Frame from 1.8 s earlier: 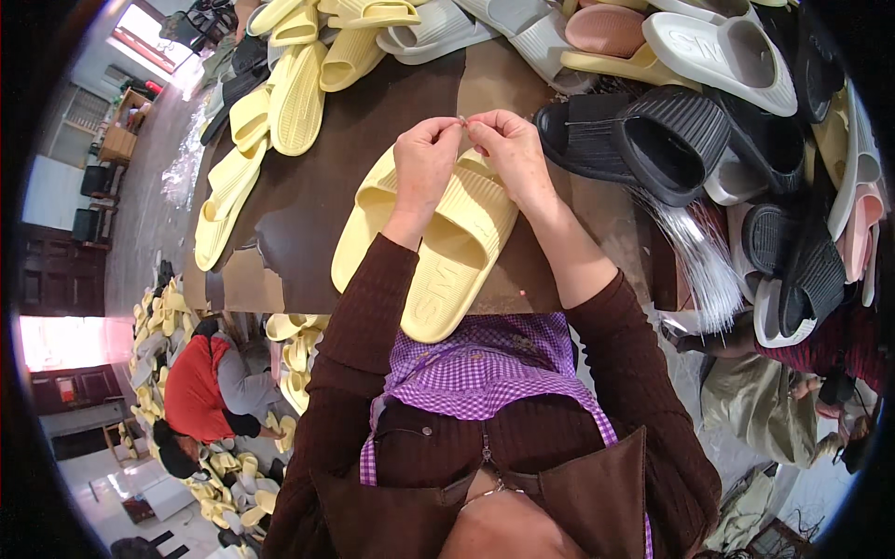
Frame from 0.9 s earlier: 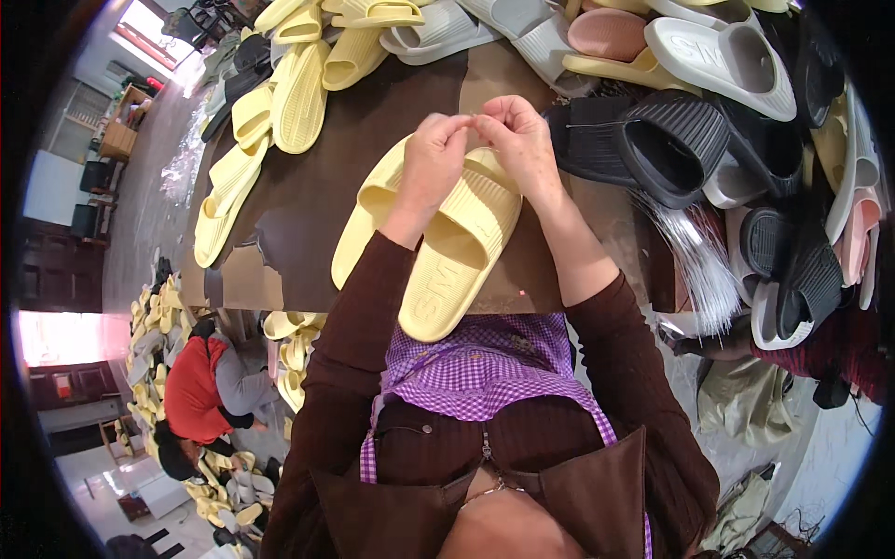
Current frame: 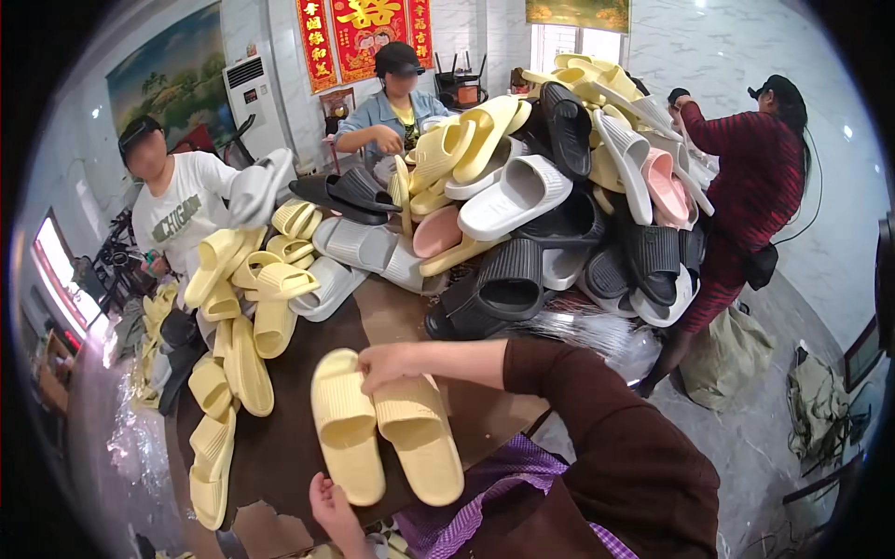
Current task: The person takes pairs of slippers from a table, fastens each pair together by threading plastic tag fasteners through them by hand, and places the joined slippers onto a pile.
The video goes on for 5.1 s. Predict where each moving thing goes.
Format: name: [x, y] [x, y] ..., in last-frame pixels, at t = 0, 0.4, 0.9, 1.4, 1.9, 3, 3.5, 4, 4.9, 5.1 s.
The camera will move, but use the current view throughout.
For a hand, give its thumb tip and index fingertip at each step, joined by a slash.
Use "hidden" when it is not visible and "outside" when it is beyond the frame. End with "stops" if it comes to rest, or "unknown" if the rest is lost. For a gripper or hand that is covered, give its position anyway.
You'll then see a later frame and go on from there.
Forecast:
yellow slipper: [347, 425] [397, 72] [416, 198] [453, 243] [546, 63] hidden hidden hidden hidden hidden
yellow slipper: [417, 430] [376, 147] [404, 253] [440, 317] [557, 75] hidden hidden hidden hidden hidden
light grey slipper: [249, 193] [249, 193] [249, 193] [249, 193] [249, 193] hidden hidden hidden [294, 235] [284, 237]
light grey slipper: [268, 182] [268, 182] [268, 182] [268, 182] [268, 182] hidden hidden hidden [328, 241] [325, 256]
left hand: [336, 488]/[322, 475] [326, 489]/[320, 479] [374, 471]/[366, 458] [510, 395]/[520, 365] [458, 410]/[450, 372] [248, 463]/[167, 314] [174, 430]/[109, 287] [105, 427]/[54, 269] [198, 442]/[173, 394] [233, 419]/[218, 392]
right hand: [366, 390]/[360, 376] [422, 101]/[419, 102] [434, 185]/[429, 186] [444, 236]/[433, 238] [555, 62]/[560, 52] [560, 274]/[532, 327] unknown

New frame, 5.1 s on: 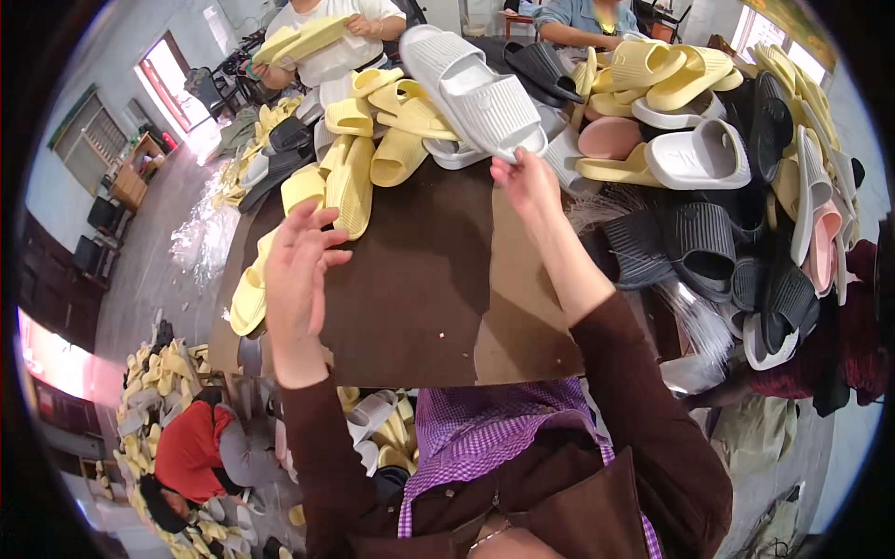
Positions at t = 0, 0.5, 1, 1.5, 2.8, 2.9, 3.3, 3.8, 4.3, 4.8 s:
light grey slipper: [450, 73] [396, 246] [334, 303] [410, 302] stops
light grey slipper: [488, 108] [474, 257] [503, 299] [482, 302] stops
clear plastic tag fastener: hidden hidden hidden hidden [665, 348] [664, 351] [638, 346] [652, 343] [639, 346] [627, 345]
left hand: [319, 232]/[314, 198] [327, 256]/[344, 251] [265, 268]/[279, 263] [358, 261]/[350, 250] [508, 332]/[511, 316] [535, 340]/[539, 322] [626, 339]/[625, 325] [650, 312]/[647, 316] [633, 318]/[632, 320] [630, 323]/[629, 321]
right hand: [520, 148]/[513, 149] [529, 273]/[522, 271] [552, 231]/[542, 235] [543, 293]/[544, 282] [653, 332]/[647, 334] [653, 336]/[648, 336] [659, 344]/[653, 340] [649, 365]/[642, 363] [651, 375]/[653, 371] [634, 353]/[627, 353]

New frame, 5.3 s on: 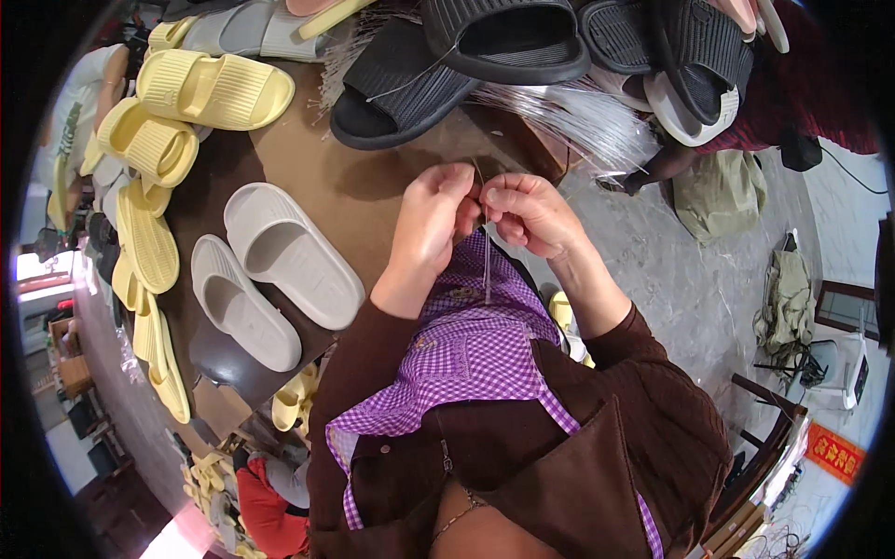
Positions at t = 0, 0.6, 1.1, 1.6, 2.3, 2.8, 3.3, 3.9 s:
clear plastic tag fastener: [481, 198] [472, 221] [466, 227] [398, 250] [319, 338] hidden hidden [325, 359]
bundle of clear plastic fasteners: [580, 120] [580, 120] [580, 120] [567, 102] [571, 90] [551, 81] [549, 84] [548, 102]
left hand: [469, 174]/[474, 174] [479, 239]/[479, 239] [471, 247]/[470, 252] [395, 272]/[395, 275] [316, 361]/[316, 361] [237, 446]/[242, 447] [292, 411]/[293, 409] [330, 388]/[332, 387]
right hand: [489, 193]/[484, 198] [479, 213]/[474, 214] [473, 229]/[474, 230] [551, 135]/[558, 126] [558, 96]/[567, 89] [565, 91]/[576, 83] [570, 114]/[575, 100] [486, 171]/[475, 158]

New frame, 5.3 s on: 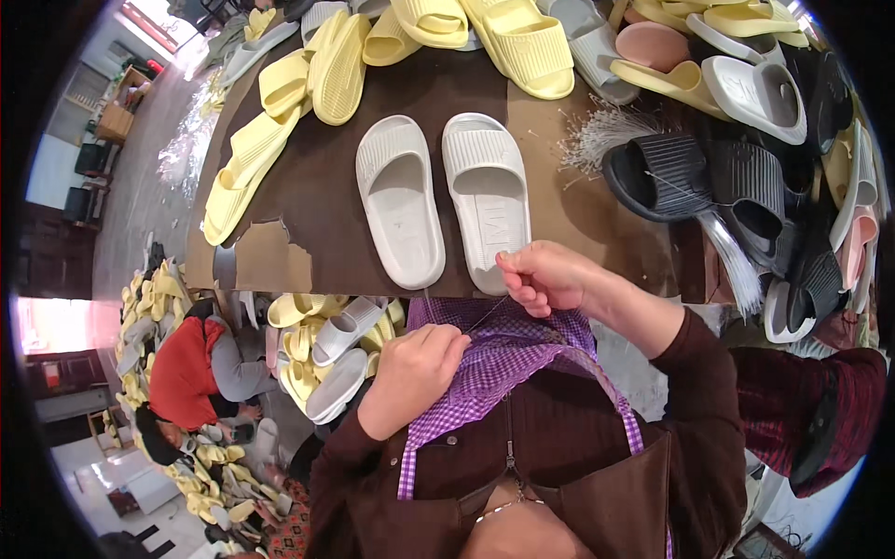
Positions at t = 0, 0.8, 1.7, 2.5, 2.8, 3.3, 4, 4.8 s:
clear plastic tag fastener: [482, 317] [472, 197] [448, 175] [415, 126] [426, 116] [458, 114] [457, 116] [460, 122]
left hand: [463, 343]/[456, 339] [444, 201]/[430, 213] [426, 182]/[418, 183] [430, 182]/[423, 177] [405, 148]/[403, 137] [445, 126]/[447, 126] [440, 112]/[448, 116] [450, 117]/[459, 124]
right hand: [495, 253]/[517, 283] [493, 169]/[510, 187] [477, 104]/[483, 104] [398, 103]/[399, 108] [426, 108]/[427, 114] [466, 108]/[461, 108] [476, 127]/[471, 119] [474, 132]/[472, 124]

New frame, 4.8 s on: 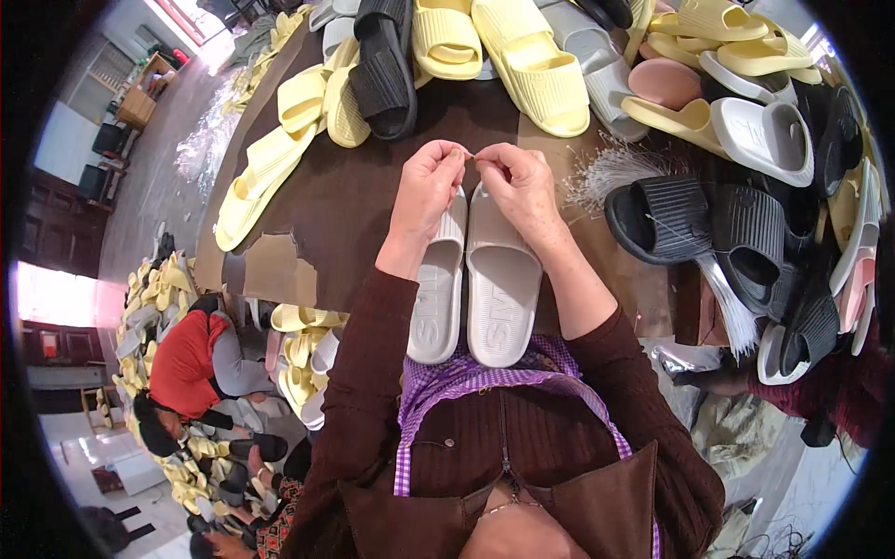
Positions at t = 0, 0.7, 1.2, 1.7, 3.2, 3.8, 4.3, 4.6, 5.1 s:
light grey slipper: [438, 274] [438, 274] [425, 247] [508, 164] hidden hidden hidden hidden hidden
light grey slipper: [503, 275] [503, 275] [498, 257] [519, 142] hidden hidden hidden hidden hidden
yellow slipper: [516, 36] [516, 36] [516, 36] [516, 36] [522, 29] [518, 33] [462, 186] [419, 236] [325, 251]
yellow slipper: [545, 85] [545, 85] [545, 85] [545, 85] [549, 82] [586, 88] [542, 222] [506, 252] [512, 256]
clear plastic tag fastener: [470, 155] [468, 183] hidden hidden hidden hidden hidden hidden hidden
left hand: [460, 150]/[469, 157] [373, 245]/[369, 239] [404, 321]/[408, 335] [465, 264]/[476, 264] [525, 100]/[516, 77] [560, 90]/[544, 84] [444, 233]/[438, 214] [345, 232]/[352, 226] [241, 231]/[247, 219]
right hand: [483, 166]/[482, 158] [554, 258]/[556, 246] [509, 336]/[505, 337] [535, 257]/[526, 230] [530, 298]/[529, 288] [552, 289]/[562, 262] [604, 259]/[603, 239] [574, 268]/[571, 247] [605, 253]/[598, 232]

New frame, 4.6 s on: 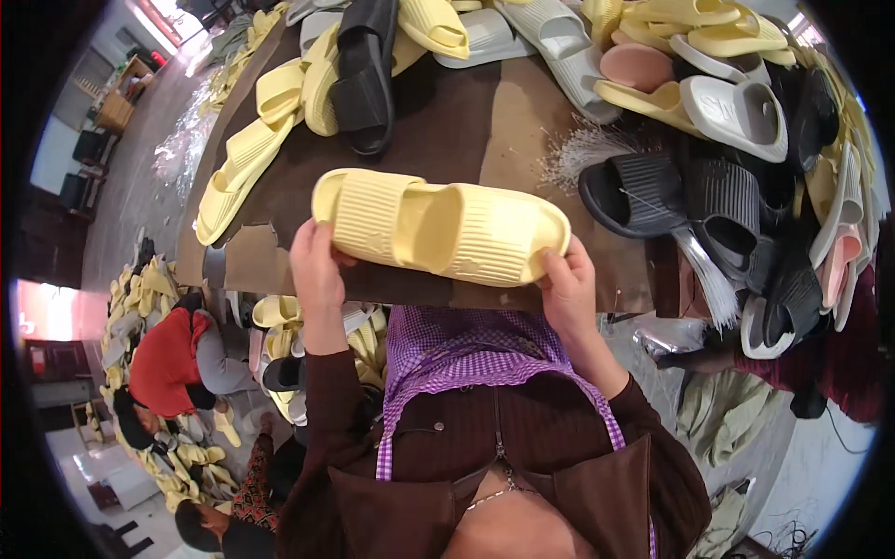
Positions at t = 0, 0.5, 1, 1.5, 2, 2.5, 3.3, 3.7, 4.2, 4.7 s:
yellow slipper: [396, 219] [304, 237] [391, 234] stops
clear plastic tag fastener: hidden hidden hidden hidden [604, 302] [628, 310] [586, 266] [436, 225] [417, 316] [457, 333]
left hand: [323, 220]/[330, 214] [221, 222]/[227, 211] [322, 166]/[322, 155] [445, 245]/[448, 220] [613, 263]/[625, 231] [617, 298]/[634, 284] [530, 274]/[537, 275] [390, 296]/[397, 293] [388, 339]/[390, 325] [421, 346]/[424, 338]
right hand: [550, 246]/[546, 226] [580, 229]/[572, 209] [561, 202]/[567, 186] [609, 270]/[614, 263] [595, 309]/[597, 306] [613, 345]/[618, 341] [655, 250]/[650, 235] [574, 272]/[565, 254] [460, 299]/[453, 290] [492, 326]/[494, 321]

